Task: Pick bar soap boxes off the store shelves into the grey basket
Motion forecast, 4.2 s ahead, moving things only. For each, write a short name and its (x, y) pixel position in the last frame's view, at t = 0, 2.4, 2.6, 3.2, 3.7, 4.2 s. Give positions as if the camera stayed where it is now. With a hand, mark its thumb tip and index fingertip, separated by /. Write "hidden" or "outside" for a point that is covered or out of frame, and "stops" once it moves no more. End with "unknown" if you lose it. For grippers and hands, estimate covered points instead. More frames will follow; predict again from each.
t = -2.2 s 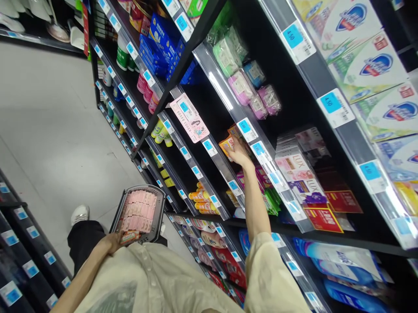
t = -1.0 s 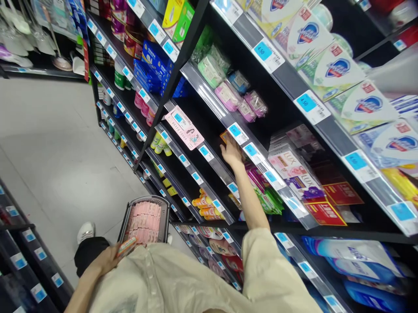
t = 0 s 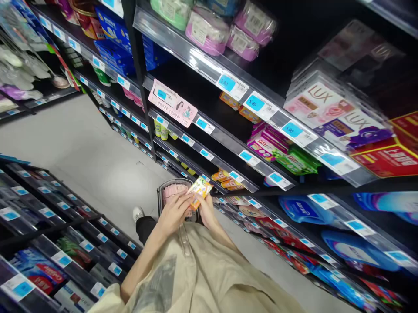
orange wrapped soap bar: (199, 191) (246, 113) (244, 115) hidden hidden hidden
left hand: (188, 206)/(195, 198) (164, 211)/(165, 212) (166, 217)/(168, 216) (167, 236)/(164, 237) (158, 244)/(147, 236) (151, 228)/(140, 222)
right hand: (195, 192)/(197, 185) (259, 116)/(268, 104) (237, 125)/(244, 110) (194, 223)/(192, 216) (178, 222)/(185, 217) (174, 223)/(186, 217)

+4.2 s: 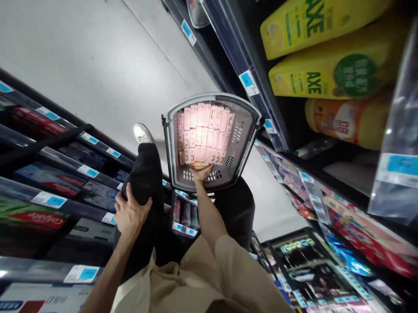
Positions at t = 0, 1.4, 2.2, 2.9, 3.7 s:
orange wrapped soap bar: (201, 165) (214, 136) (213, 140) stops
orange wrapped soap bar: hidden hidden (202, 166) (200, 168) (199, 131)
right hand: (192, 169)/(212, 164) (201, 139)/(213, 135) (194, 166)/(209, 166) (198, 169)/(208, 164) (186, 168)/(187, 168)

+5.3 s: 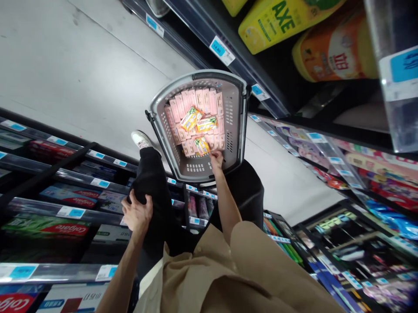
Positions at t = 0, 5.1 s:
left hand: (147, 194)/(133, 190) (149, 294)/(153, 267)
right hand: (211, 154)/(211, 151) (332, 283)/(329, 235)

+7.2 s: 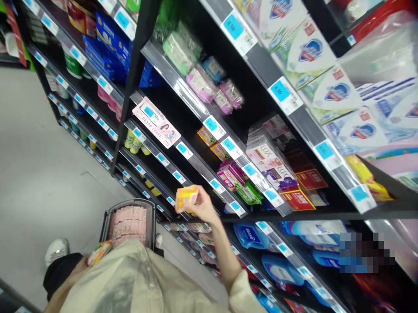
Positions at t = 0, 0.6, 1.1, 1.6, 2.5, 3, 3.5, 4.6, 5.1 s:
orange wrapped soap bar: hidden hidden (105, 241) (185, 227) (201, 142) hidden hidden (204, 138) (204, 138)
orange wrapped soap bar: (187, 198) (206, 168) (216, 152) (219, 155) stops

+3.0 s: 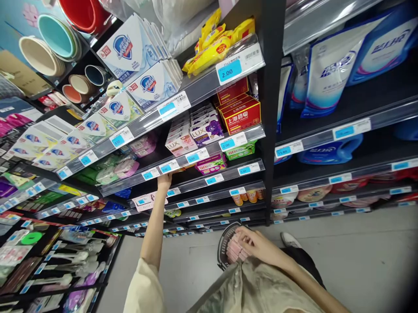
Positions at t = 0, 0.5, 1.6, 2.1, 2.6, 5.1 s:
right hand: (240, 242)/(234, 235) (241, 241)/(235, 237) (254, 258)/(248, 253) (272, 291)/(271, 283) (269, 299)/(270, 294) (277, 304)/(280, 306)

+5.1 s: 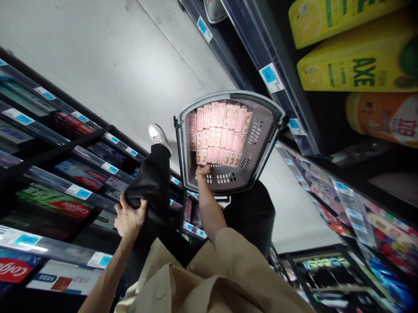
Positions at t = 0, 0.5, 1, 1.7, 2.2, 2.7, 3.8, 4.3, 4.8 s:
pink soap box: (201, 156) (204, 158) (209, 141) (213, 142) (213, 142) (213, 142) (207, 142) (170, 213) hidden
pink soap box: hidden hidden hidden (206, 158) (206, 159) hidden (217, 145) (198, 199) hidden
left hand: (144, 197)/(123, 193) (145, 196)/(124, 193) (144, 197)/(124, 193) (145, 197)/(125, 193) (145, 197)/(124, 193) (145, 198)/(126, 195) (144, 200)/(127, 196) (122, 194)/(116, 182) unknown
right hand: (199, 162)/(200, 165) (201, 167)/(202, 167) (206, 139)/(206, 139) (225, 147)/(223, 148) (208, 161)/(209, 160) unknown

